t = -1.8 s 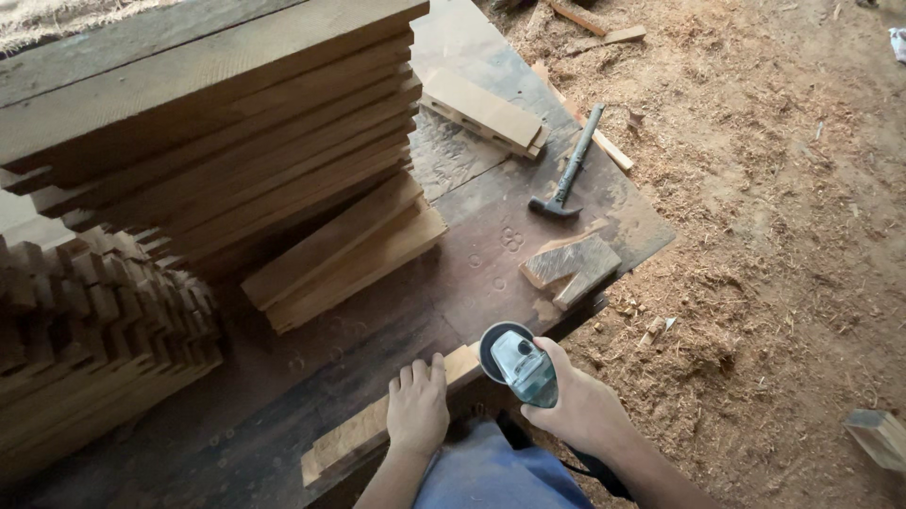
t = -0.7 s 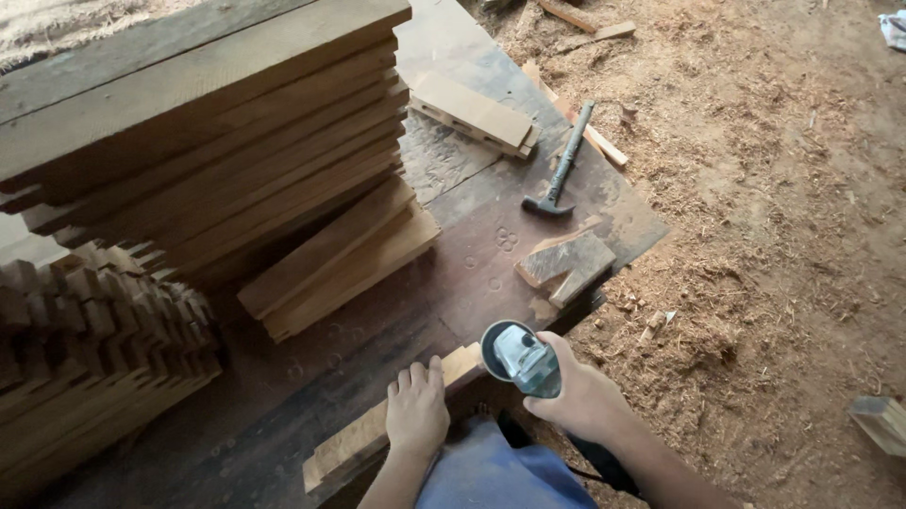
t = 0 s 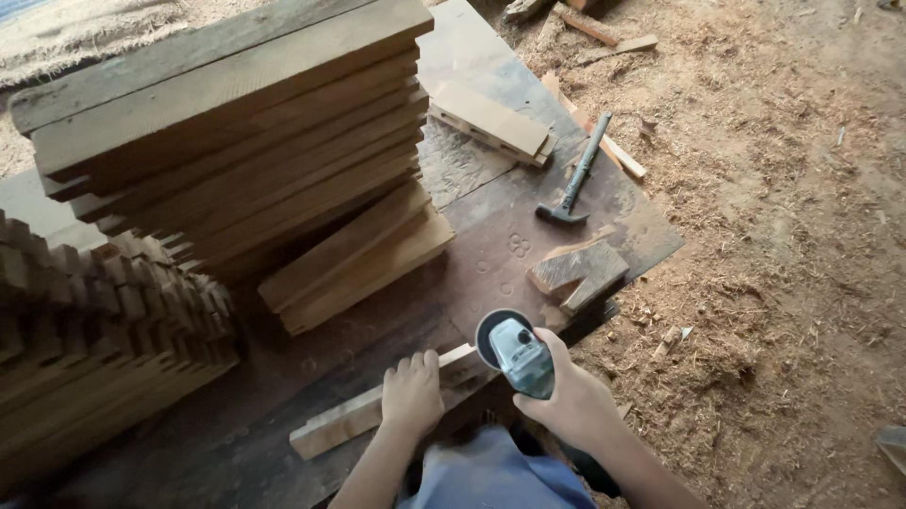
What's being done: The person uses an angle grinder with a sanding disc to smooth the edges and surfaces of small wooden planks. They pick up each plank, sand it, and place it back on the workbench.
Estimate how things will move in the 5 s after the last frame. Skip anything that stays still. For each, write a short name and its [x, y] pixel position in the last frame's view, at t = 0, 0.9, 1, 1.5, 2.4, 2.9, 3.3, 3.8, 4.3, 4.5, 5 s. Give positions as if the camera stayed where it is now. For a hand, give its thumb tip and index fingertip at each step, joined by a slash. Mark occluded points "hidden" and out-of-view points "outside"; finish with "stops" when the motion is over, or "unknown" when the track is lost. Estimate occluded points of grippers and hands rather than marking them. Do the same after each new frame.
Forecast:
teal angle grinder: [531, 373] [527, 371] [526, 372] [532, 368] [565, 369] [572, 386] [563, 389] [539, 389] [528, 387] [506, 385] [494, 388]
short wooden plank with tenon ends: [386, 404] [388, 405] [388, 406] [389, 404] [388, 407] [360, 421] [370, 428] [369, 423] [362, 425] stops
left hand: [430, 387]/[431, 369] [439, 390]/[432, 368] [437, 389]/[431, 369] [432, 388]/[432, 369] [422, 384]/[426, 369] [376, 426]/[391, 435] [411, 416]/[406, 374] [416, 405]/[405, 376] [416, 408]/[406, 381] [422, 408]/[403, 386] [404, 407]/[404, 390]
right hand: [517, 403]/[541, 326] [518, 401]/[533, 326] [517, 400]/[532, 325] [522, 394]/[537, 322] [546, 392]/[576, 325] [552, 405]/[583, 348] [544, 411]/[571, 343] [520, 420]/[547, 347] [512, 420]/[538, 343] [495, 418]/[515, 339] [485, 420]/[503, 342]

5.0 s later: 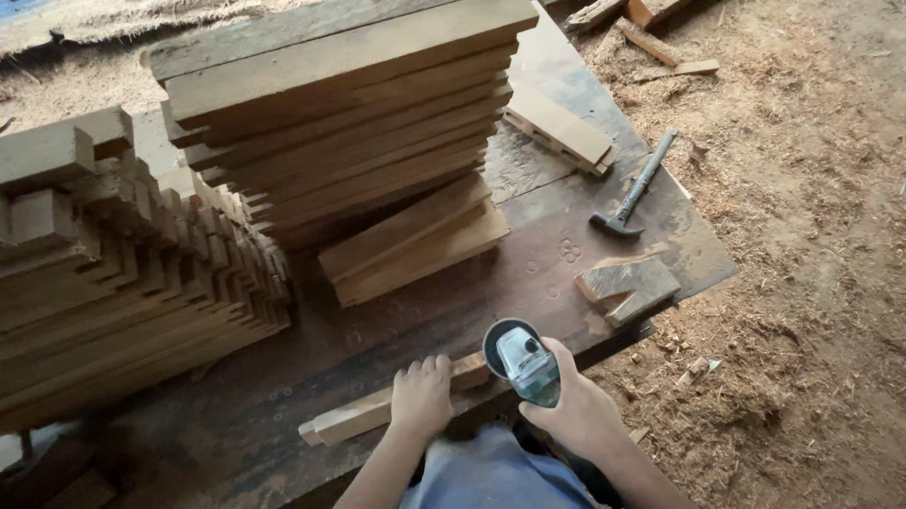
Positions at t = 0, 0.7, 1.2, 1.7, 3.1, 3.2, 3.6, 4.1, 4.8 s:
teal angle grinder: [537, 382] [537, 383] [535, 380] [536, 380] [537, 379] [540, 381] [561, 377] [539, 380] [542, 377]
left hand: [439, 389]/[441, 373] [444, 390]/[443, 374] [441, 389]/[444, 375] [442, 391]/[446, 374] [441, 395]/[445, 377] [442, 393]/[446, 377] [444, 391]/[446, 373] [462, 397]/[447, 369] [453, 389]/[448, 372]
right hand: [525, 411]/[550, 338] [525, 410]/[550, 335] [523, 406]/[548, 335] [526, 407]/[549, 336] [527, 407]/[551, 337] [529, 407]/[553, 337] [541, 401]/[578, 338] [526, 406]/[550, 339] [531, 403]/[558, 336]

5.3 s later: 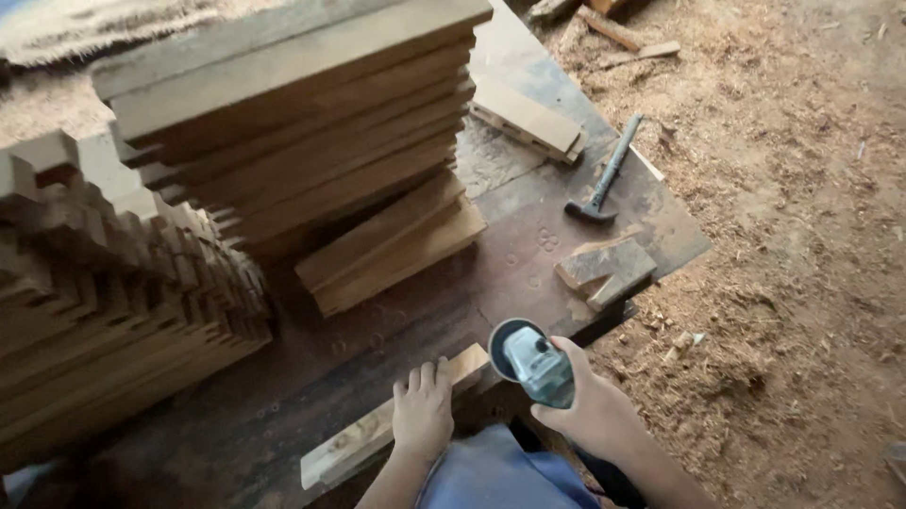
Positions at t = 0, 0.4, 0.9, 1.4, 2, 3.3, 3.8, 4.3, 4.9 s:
teal angle grinder: [546, 380] [531, 382] [530, 384] [532, 384] [538, 385] [533, 378] [537, 380] [537, 383] [598, 373]
left hand: [441, 398]/[441, 359] [443, 397]/[441, 360] [443, 396]/[441, 360] [445, 398]/[443, 362] [445, 398]/[443, 361] [447, 398]/[444, 361] [444, 399]/[443, 360] [443, 401]/[442, 363] [410, 406]/[409, 376]
right hand: [538, 414]/[558, 335] [524, 412]/[536, 332] [524, 416]/[532, 335] [528, 413]/[536, 339] [534, 414]/[541, 340] [524, 409]/[537, 336] [532, 410]/[544, 337] [529, 412]/[543, 340] [571, 387]/[608, 331]

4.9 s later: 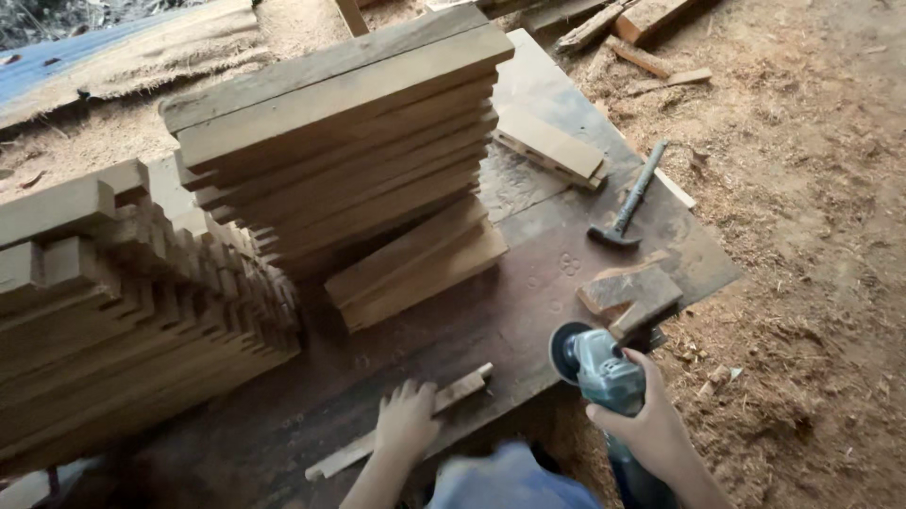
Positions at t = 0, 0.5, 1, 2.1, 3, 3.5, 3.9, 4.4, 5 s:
teal angle grinder: [616, 392] hidden hidden [775, 435] [593, 350] [485, 395] [510, 389] [575, 362] [440, 421]
short wooden plank with tenon ends: [401, 423] [331, 462] outside hidden hidden hidden hidden hidden hidden
short wooden plank with a knot: [405, 250] [405, 250] [405, 250] [494, 340] [478, 378] [476, 369] [473, 377] [469, 384] [477, 370]
left hand: [428, 417]/[427, 387] [339, 503]/[327, 495] outside [450, 404]/[431, 362] [394, 398]/[402, 400] [348, 395]/[413, 381] [359, 401]/[414, 390] [361, 408]/[416, 398] [349, 406]/[412, 381]
right hand: [587, 404]/[627, 349] [373, 407]/[391, 336] [362, 371]/[392, 317] [756, 424]/[775, 390] [579, 369]/[593, 312] [471, 425]/[495, 356] [495, 415]/[521, 354] [554, 386]/[594, 340] [429, 454]/[451, 382]

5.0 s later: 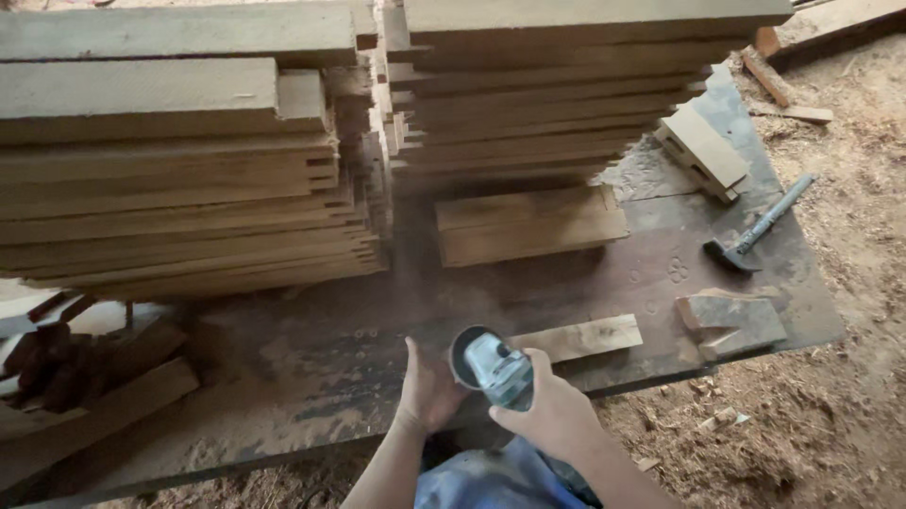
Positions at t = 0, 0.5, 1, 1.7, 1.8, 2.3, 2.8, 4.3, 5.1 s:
teal angle grinder: [510, 385] [517, 390] [549, 401] [629, 394] [597, 392] [513, 393] [605, 397] [655, 387] [642, 391]
short wooden plank with a knot: [549, 346] [546, 362] [552, 362] [551, 357] [556, 359] [561, 355] [563, 356] [577, 360] [561, 361]
left hand: [405, 337]/[472, 333] [405, 342]/[469, 339] [411, 342]/[475, 340] [418, 339]/[475, 344] [416, 339]/[477, 342] [416, 339]/[476, 345] [424, 337]/[482, 343] [482, 362]/[485, 351] [476, 362]/[466, 353]
right hand: [494, 413]/[528, 350] [498, 414]/[536, 359] [533, 427]/[572, 369] [602, 403]/[656, 378] [571, 404]/[623, 367] [499, 418]/[537, 360] [584, 419]/[624, 375] [635, 406]/[675, 371] [625, 407]/[660, 379]

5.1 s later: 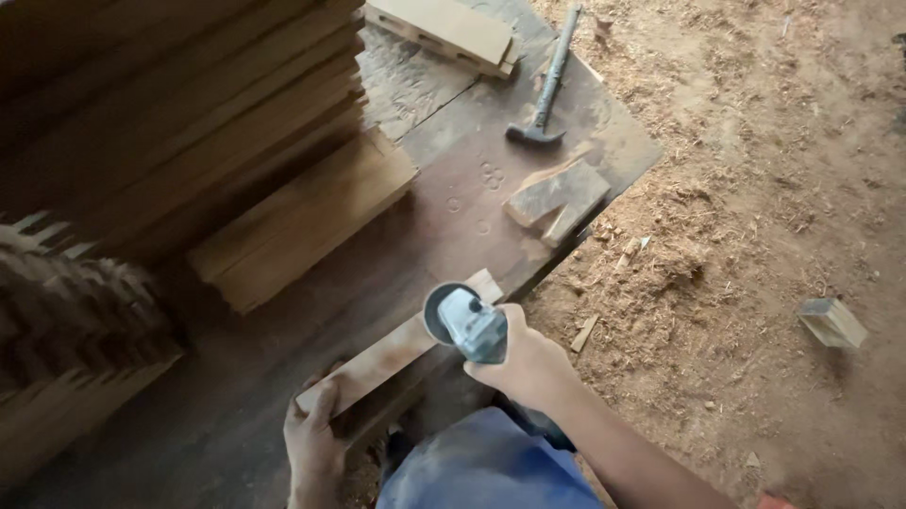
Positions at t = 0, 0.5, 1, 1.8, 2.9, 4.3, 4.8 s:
teal angle grinder: [484, 339] [500, 329] [460, 351] [453, 362] [457, 350] [620, 346] [626, 355]
short wooden plank with a knot: [401, 346] [396, 349] [403, 339] [407, 341] [401, 335] [440, 341] [459, 339]
left hand: [327, 384]/[321, 374] [324, 385]/[320, 377] [276, 389]/[322, 362] [330, 382]/[332, 361] [317, 380]/[328, 362] [450, 419]/[406, 360] [462, 409]/[425, 352]
right hand: [468, 369]/[500, 315] [487, 361]/[523, 312] [444, 380]/[479, 319] [439, 395]/[467, 327] [445, 384]/[476, 322] [593, 358]/[631, 334] [596, 365]/[627, 339]

